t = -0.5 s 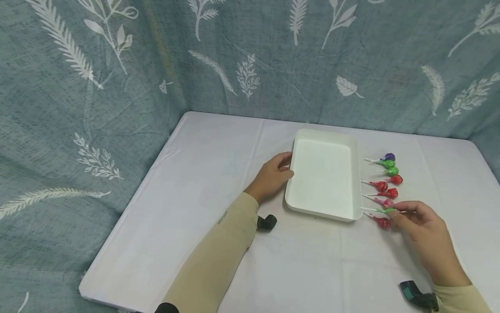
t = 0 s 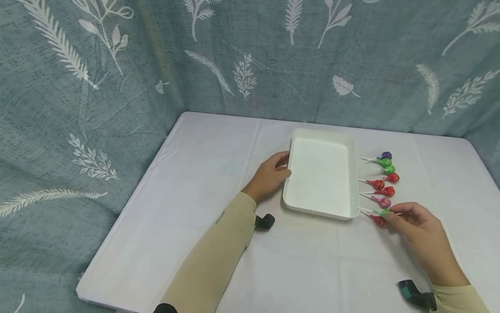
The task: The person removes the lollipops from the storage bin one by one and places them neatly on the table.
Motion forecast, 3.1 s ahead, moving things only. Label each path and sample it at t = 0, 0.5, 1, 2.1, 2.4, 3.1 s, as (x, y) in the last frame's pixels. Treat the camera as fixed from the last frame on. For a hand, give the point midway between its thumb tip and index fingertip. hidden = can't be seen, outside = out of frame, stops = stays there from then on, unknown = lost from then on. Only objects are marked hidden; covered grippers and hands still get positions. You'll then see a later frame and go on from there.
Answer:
green lollipop: (384, 214) (388, 220) (379, 225) stops
right hand: (372, 210) (375, 216) (368, 219) (377, 213) (383, 208) (372, 185)

